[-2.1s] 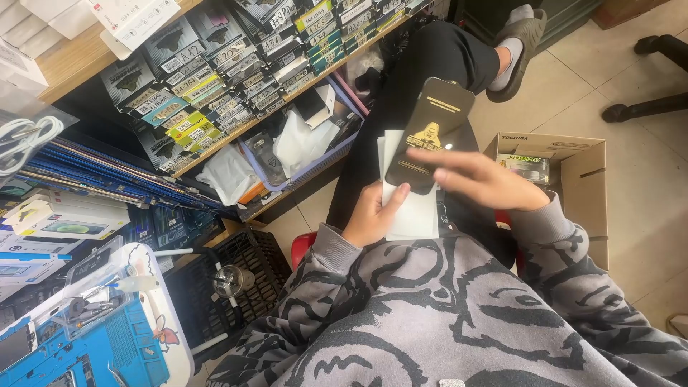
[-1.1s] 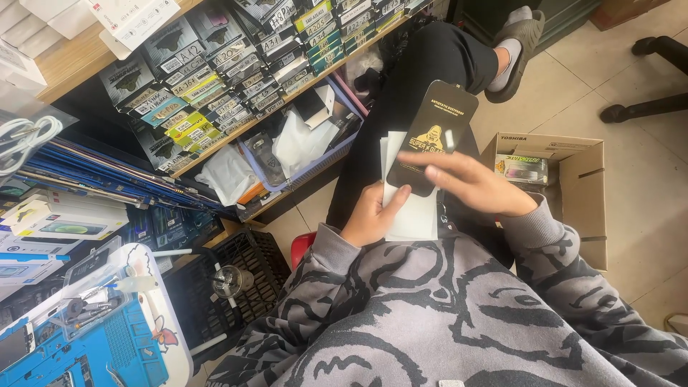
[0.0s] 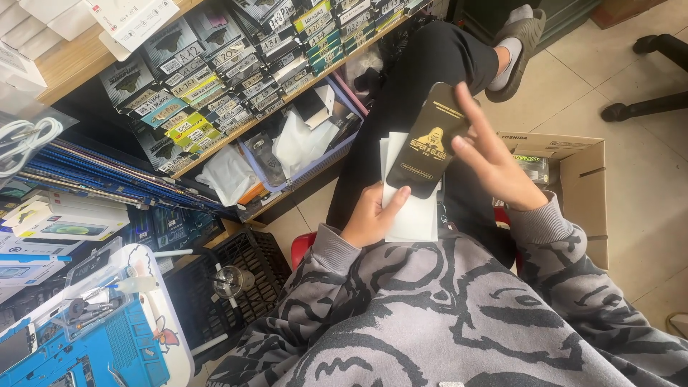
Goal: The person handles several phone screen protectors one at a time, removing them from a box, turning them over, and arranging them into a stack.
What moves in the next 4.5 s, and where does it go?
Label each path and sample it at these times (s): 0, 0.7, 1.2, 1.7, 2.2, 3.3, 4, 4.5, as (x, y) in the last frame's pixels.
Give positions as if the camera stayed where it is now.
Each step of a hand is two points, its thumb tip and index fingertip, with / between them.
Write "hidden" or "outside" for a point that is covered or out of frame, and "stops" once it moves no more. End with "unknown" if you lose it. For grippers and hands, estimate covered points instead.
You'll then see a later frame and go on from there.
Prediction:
right hand: (452, 140)/(454, 85) (453, 144)/(454, 88) (427, 207)/(399, 184) (451, 144)/(455, 91) (425, 184)/(397, 170) (432, 181)/(405, 157) (435, 146)/(432, 135) (439, 144)/(437, 132)

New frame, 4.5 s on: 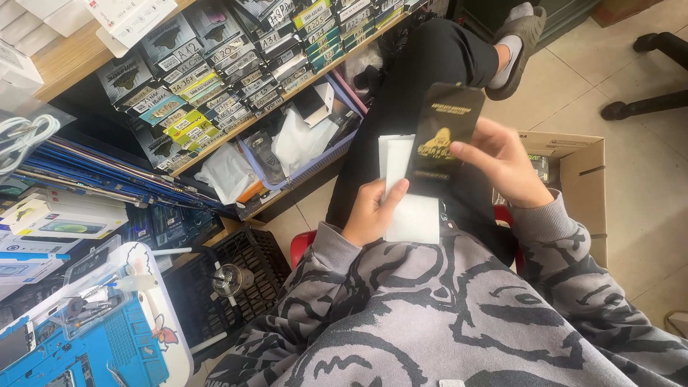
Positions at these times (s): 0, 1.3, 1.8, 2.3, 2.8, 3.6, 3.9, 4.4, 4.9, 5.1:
black screen protector with gold logo: (444, 140) (480, 101) (459, 110) (449, 122) (461, 109) hidden hidden hidden hidden hidden
white paper sleeve: (413, 199) (418, 196) (424, 194) (424, 195) (428, 179) (556, 123) (576, 183) hidden hidden hidden
stack of white paper sleeves: (402, 189) (391, 165) (392, 160) (391, 160) (395, 158) (413, 182) stops
left hand: (405, 182)/(408, 198) (418, 187)/(416, 195) (416, 184)/(420, 193) (415, 184)/(419, 193) (419, 182)/(418, 198) (411, 187)/(425, 183) (411, 184)/(428, 180) (415, 183)/(432, 179) (412, 188)/(427, 181) (417, 194)/(426, 186)
right hand: (439, 142)/(437, 129) (482, 122)/(501, 83) (460, 116)/(457, 103) (462, 135)/(476, 82) (459, 134)/(479, 76) (598, 115)/(605, 101) (600, 187)/(624, 171) (541, 228)/(558, 232) (532, 180)/(550, 174) (503, 124)/(487, 123)

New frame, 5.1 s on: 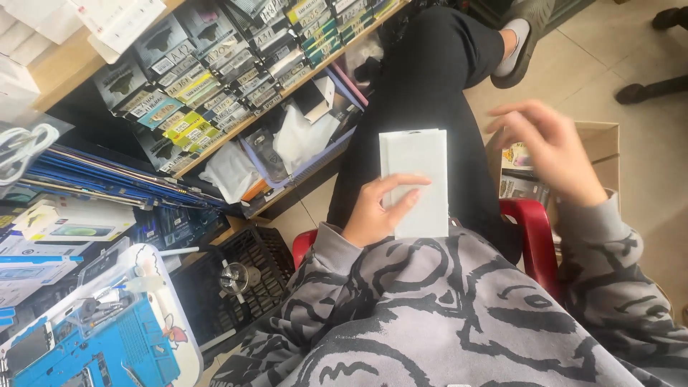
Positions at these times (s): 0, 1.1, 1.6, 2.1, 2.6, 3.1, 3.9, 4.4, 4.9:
black screen protector with gold logo: hidden hidden (451, 132) (482, 111) (456, 132) (432, 127) (439, 132) (445, 145) (448, 139)
left hand: (418, 194)/(428, 185) (423, 195)/(427, 187) (428, 200)/(428, 195) (426, 195)/(423, 203) (411, 192)/(411, 202) (399, 179)/(406, 193) (401, 182)/(408, 192) (409, 190)/(413, 197) (409, 188)/(413, 192)
right hand: (507, 118)/(490, 117) (469, 127)/(461, 135) (475, 122)/(472, 125) (507, 105)/(499, 115) (490, 116)/(484, 119) (439, 172)/(408, 150) (438, 171)/(412, 148) (475, 129)/(474, 79) (441, 172)/(416, 146)

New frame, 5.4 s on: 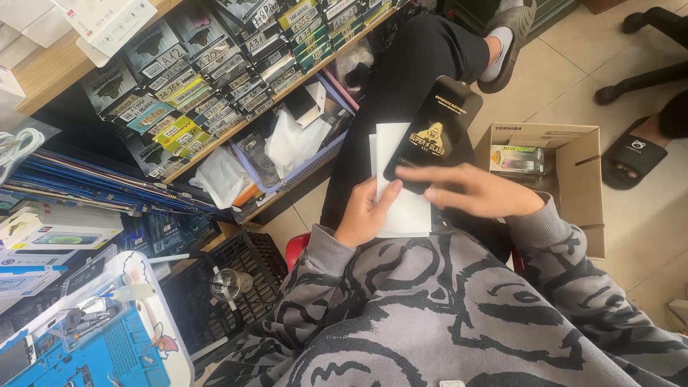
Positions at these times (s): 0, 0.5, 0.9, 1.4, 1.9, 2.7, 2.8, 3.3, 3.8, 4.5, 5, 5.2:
stack of white paper sleeves: (402, 190) (403, 191) (399, 187) (402, 194) (396, 189) (347, 195) (310, 202) (83, 313) (361, 178) (395, 183) (400, 190) (398, 188)
black screen protector with gold logo: (433, 134) (433, 135) (426, 127) (429, 134) (411, 121) (347, 123) (282, 133) outside (371, 105) (417, 119) (425, 128) (422, 123)
left hand: (396, 186)/(402, 190) (395, 185)/(401, 192) (391, 179)/(398, 190) (394, 183)/(400, 194) (386, 175)/(393, 191) (335, 184)/(336, 208) (289, 195)/(307, 208) (39, 346)/(64, 356) (352, 167)/(355, 188) (388, 172)/(392, 194) (396, 178)/(397, 199) (391, 176)/(392, 198)
right hand: (427, 177)/(400, 151) (458, 143)/(454, 95) (427, 206)/(399, 195) (462, 139)/(471, 81) (414, 180)/(386, 161) (411, 151)/(392, 100) (420, 141)/(402, 90) (414, 148)/(397, 100) (402, 174)/(384, 130) (414, 163)/(388, 146) (432, 148)/(414, 112) (418, 163)/(391, 142)

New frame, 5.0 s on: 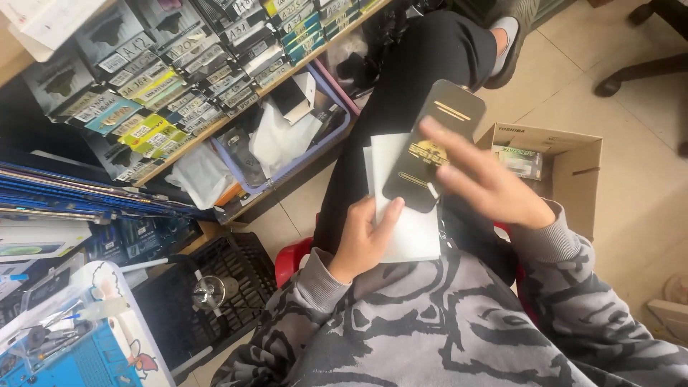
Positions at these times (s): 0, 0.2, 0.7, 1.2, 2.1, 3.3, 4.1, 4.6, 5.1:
black screen protector with gold logo: (434, 146) (431, 140) (428, 140) (429, 142) (419, 135) (438, 149) stops
left hand: (399, 200)/(399, 219) (393, 197)/(393, 218) (390, 196)/(390, 216) (392, 198)/(393, 211) (383, 193)/(390, 210) (397, 203)/(399, 210) stops
right hand: (443, 172)/(423, 129) (427, 190)/(396, 163) (417, 210)/(384, 186) (438, 172)/(422, 124) (435, 186)/(404, 176) (449, 165)/(434, 116) (425, 203)/(398, 165) (466, 143)/(470, 85) (442, 175)/(419, 141)

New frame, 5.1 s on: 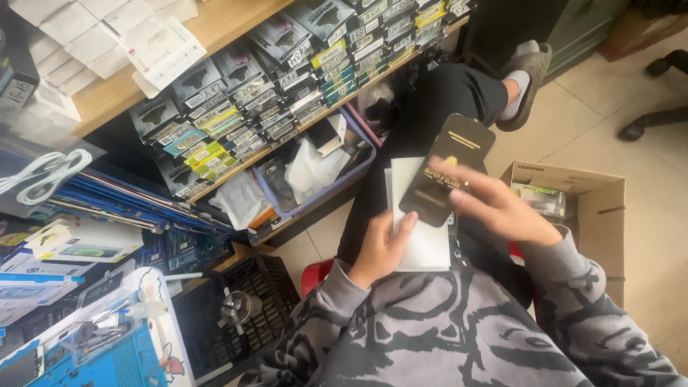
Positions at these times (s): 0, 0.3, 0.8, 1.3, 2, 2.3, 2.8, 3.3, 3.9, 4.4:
black screen protector with gold logo: (447, 170) (444, 170) (441, 166) (438, 164) (447, 169) (448, 172) (446, 170) (427, 157) (442, 168) (451, 174)
left hand: (414, 215)/(412, 236) (415, 214)/(416, 235) (411, 217)/(414, 228) (407, 216)/(413, 227) (412, 218)/(414, 228) (415, 221)/(415, 230) (413, 218)/(416, 228) (401, 212)/(409, 218) (409, 218)/(412, 225) (414, 219)/(416, 230)
right hand: (452, 193)/(432, 165) (462, 180)/(445, 143) (464, 175)/(443, 140) (434, 218)/(408, 208) (440, 207)/(412, 190) (455, 180)/(445, 137) (467, 171)/(462, 125) (438, 224)/(410, 214) (458, 187)/(447, 141) (470, 171)/(456, 135)

